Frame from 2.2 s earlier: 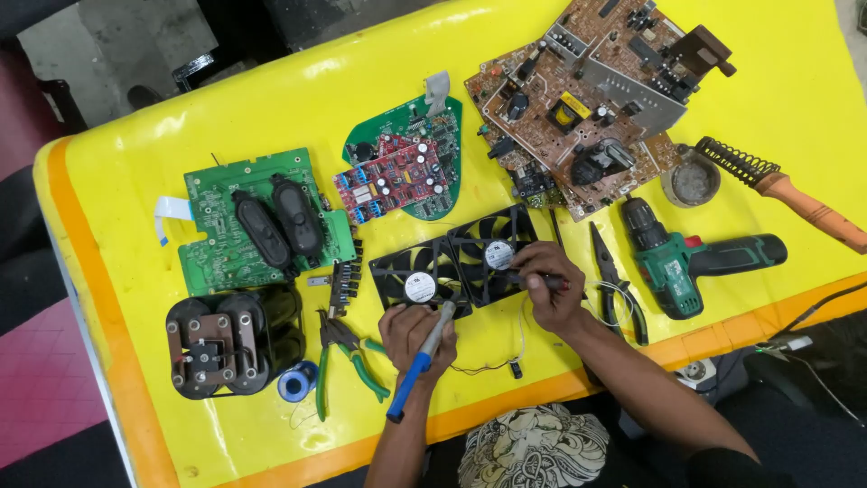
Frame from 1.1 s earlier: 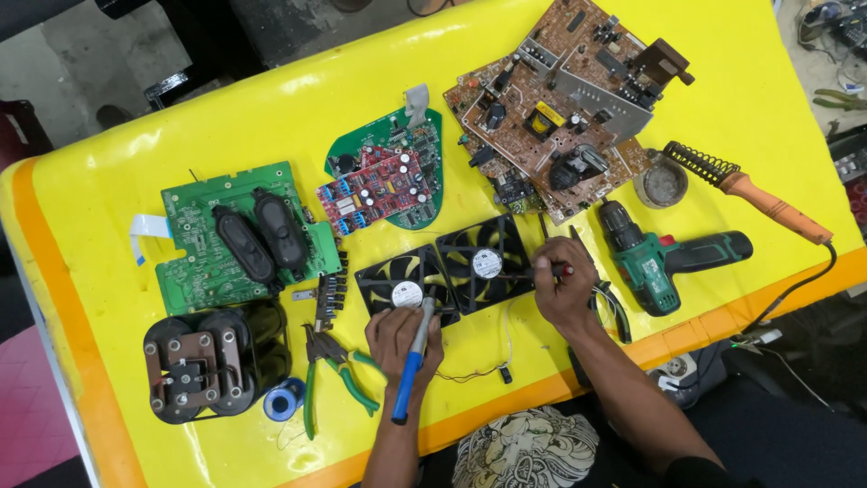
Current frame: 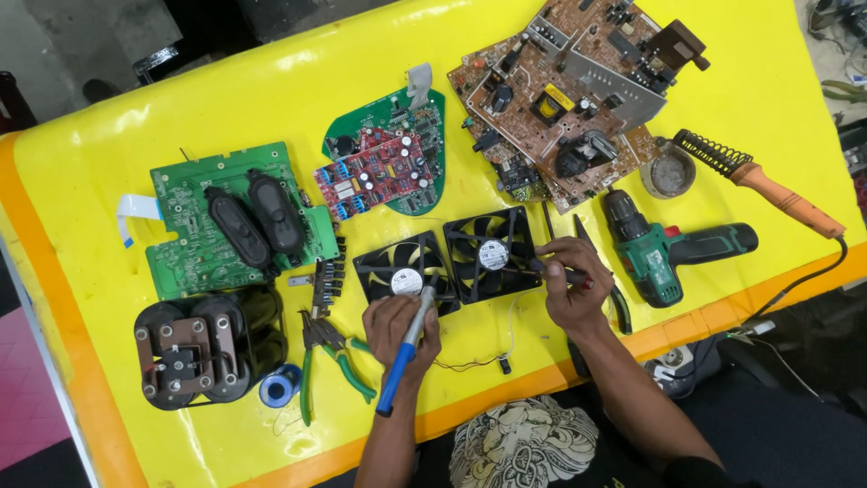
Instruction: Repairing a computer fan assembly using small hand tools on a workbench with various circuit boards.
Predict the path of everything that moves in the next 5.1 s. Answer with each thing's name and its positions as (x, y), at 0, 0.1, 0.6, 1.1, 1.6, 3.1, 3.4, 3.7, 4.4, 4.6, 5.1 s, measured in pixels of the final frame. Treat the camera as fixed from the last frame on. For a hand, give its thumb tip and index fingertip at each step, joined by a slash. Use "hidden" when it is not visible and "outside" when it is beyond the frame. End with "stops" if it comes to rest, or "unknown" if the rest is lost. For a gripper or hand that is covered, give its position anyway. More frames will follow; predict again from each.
blue and silver desoldering pump: (406, 351) (406, 352) (408, 359) (411, 355) (410, 354) (382, 370) (381, 364) (383, 362) (384, 358) (387, 363) (395, 360)
small dark screwdriver with red cap: (564, 274) (559, 275) (550, 285) (553, 289) (554, 293) (556, 287) (555, 287) (555, 289) (534, 242) (561, 245) (560, 243)
left hand: (434, 309)/(421, 301) (436, 311)/(424, 305) (437, 315)/(426, 307) (439, 312)/(428, 303) (439, 312)/(425, 303) (399, 315)/(392, 318) (399, 313)/(390, 315) (402, 315)/(393, 316) (406, 312)/(397, 309) (414, 315)/(400, 315) (420, 315)/(408, 309)
right hand: (557, 259)/(545, 269) (550, 260)/(541, 272) (525, 271)/(530, 279) (529, 275)/(526, 277) (528, 276)/(525, 278) (535, 272)/(529, 275) (535, 272)/(528, 279) (529, 274)/(525, 282) (511, 232)/(507, 233) (538, 231)/(531, 240) (542, 230)/(540, 237)

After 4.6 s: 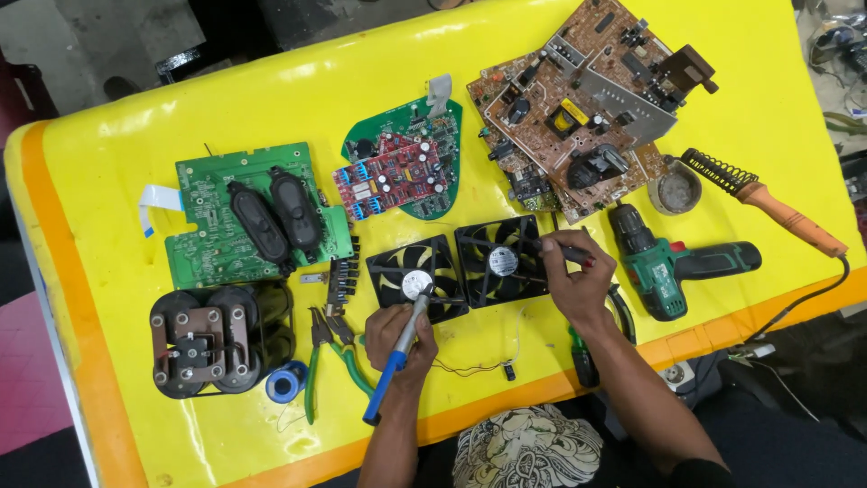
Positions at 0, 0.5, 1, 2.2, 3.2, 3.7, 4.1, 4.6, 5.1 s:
blue and silver desoldering pump: (397, 359) (405, 357) (406, 359) (415, 354) (424, 352) (425, 350) (421, 348) (384, 348) (401, 338)
small dark screwdriver with red cap: (570, 252) (570, 251) (569, 264) (555, 280) (550, 294) (551, 296) (551, 296) (550, 296) (566, 296)
left hand: (425, 313)/(411, 313) (432, 314)/(420, 308) (435, 314)/(420, 310) (441, 309)/(426, 305) (452, 310)/(440, 303) (455, 305)/(436, 298) (453, 302)/(437, 292) (431, 314)/(421, 308) (440, 302)/(426, 296)
right hand: (549, 237)/(542, 246) (552, 237)/(550, 244) (547, 247)/(540, 252) (537, 265)/(531, 267) (527, 281)/(523, 279) (525, 282)/(523, 280) (525, 283)/(523, 281) (528, 284)/(523, 282) (546, 281)/(541, 291)

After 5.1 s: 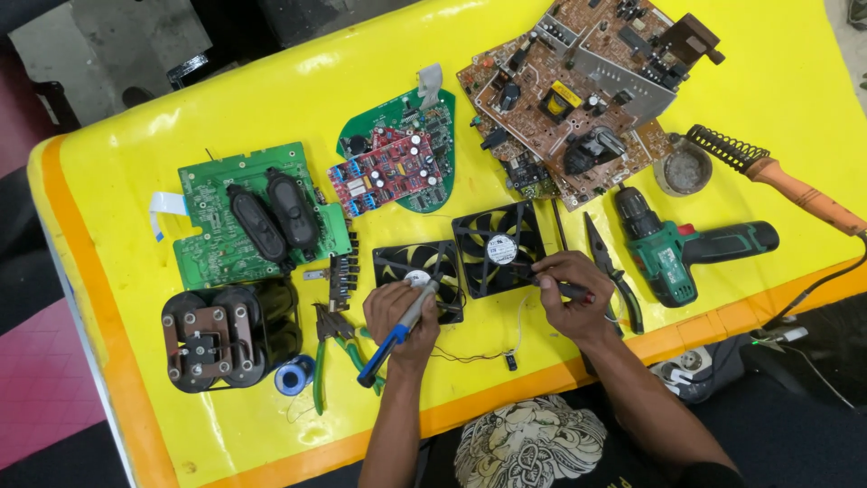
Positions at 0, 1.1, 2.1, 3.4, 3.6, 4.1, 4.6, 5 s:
blue and silver desoldering pump: (398, 333) (385, 309) (393, 306) (390, 322) (394, 312) (390, 323) (412, 317) (418, 316)
small dark screwdriver with red cap: (565, 287) (527, 243) (526, 228) (543, 259) stops
black computer fan with white label: (417, 283) (418, 263) stops
black computer fan with white label: (501, 249) (497, 240) stops
left hand: (435, 297)/(422, 292) (417, 263)/(408, 266) (430, 267)/(418, 269) (429, 283)/(412, 277) (433, 280)/(417, 277) (427, 290)/(411, 278) (442, 278)/(427, 270) (450, 274)/(427, 270)
right hand: (543, 272)/(539, 282) (509, 242)/(500, 234) (508, 222)/(493, 217) (525, 251)/(522, 253) (525, 250)/(524, 250) (529, 251)/(524, 250) (533, 250)/(531, 247) (534, 248)/(529, 245)

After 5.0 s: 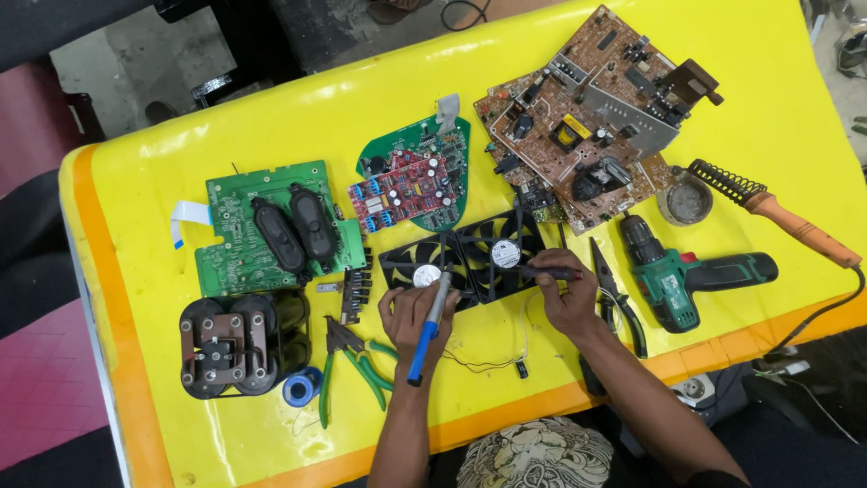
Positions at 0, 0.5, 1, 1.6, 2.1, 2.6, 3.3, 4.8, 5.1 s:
small dark screwdriver with red cap: (553, 272) (559, 270) (560, 275) (582, 263) (583, 264) (582, 273) (582, 274) (571, 266) (574, 261)
right hand: (544, 268)/(538, 265) (547, 266)/(542, 263) (546, 269)/(542, 268) (570, 256)/(567, 248) (573, 253)/(569, 249) (572, 261)/(563, 265) (573, 263)/(564, 259) (557, 259)/(556, 251) (564, 254)/(559, 253)

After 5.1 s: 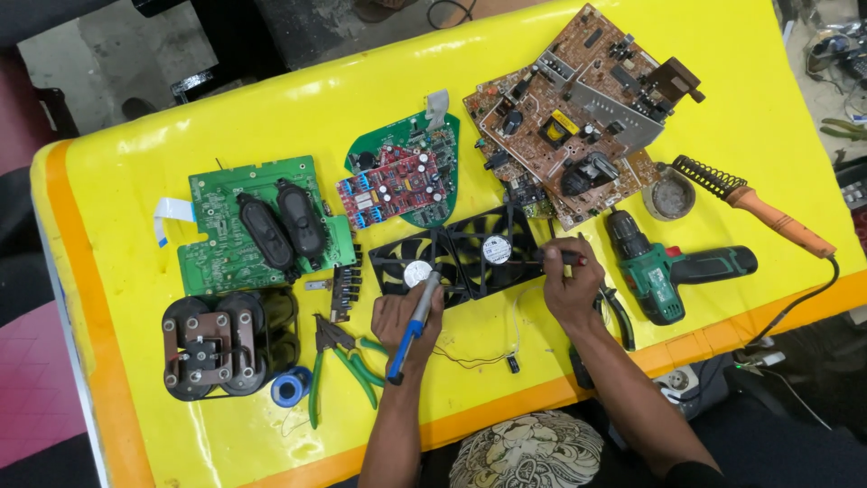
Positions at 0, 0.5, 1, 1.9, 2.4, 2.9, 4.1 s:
blue and silver desoldering pump: (415, 327) (385, 340) (360, 347) (344, 312) (350, 316) (381, 321) (384, 330)
small dark screwdriver with red cap: (564, 256) (512, 258) (494, 272) (474, 290) (503, 269) (502, 267) (521, 274)
left hand: (440, 286)/(426, 284) (407, 293)/(400, 293) (374, 296)/(387, 301) (375, 276)/(378, 279) (383, 275)/(382, 274) (411, 282)/(403, 281) (421, 294)/(412, 290)
right hand: (553, 249)/(548, 249) (498, 260)/(494, 252) (478, 271)/(473, 262) (446, 295)/(445, 280) (485, 271)/(480, 247) (486, 268)/(478, 246) (499, 277)/(501, 264)

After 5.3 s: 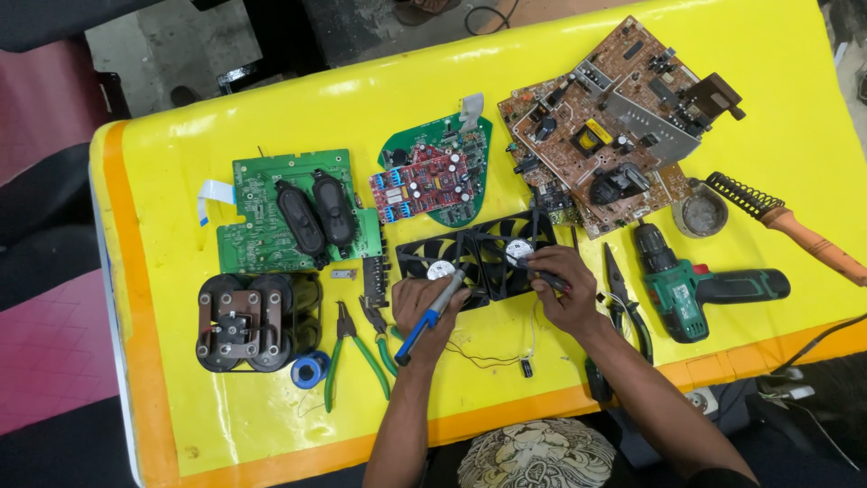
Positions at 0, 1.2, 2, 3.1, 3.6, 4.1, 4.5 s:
blue and silver desoldering pump: (431, 316) (424, 326) (384, 326) (392, 330) (413, 337) (427, 323) (433, 323)
small dark screwdriver with red cap: (549, 278) (548, 274) (512, 281) (509, 282) (529, 273) (564, 272) (572, 279)
left hand: (470, 288)/(453, 280) (466, 293)/(445, 284) (413, 286)/(404, 287) (419, 291)/(412, 288) (451, 300)/(435, 293) (472, 296)/(451, 285) (473, 291)/(455, 282)
right hand: (534, 280)/(530, 266) (539, 280)/(534, 263) (497, 281)/(496, 269) (494, 285)/(492, 275) (516, 275)/(514, 263) (568, 266)/(559, 262) (563, 272)/(555, 274)

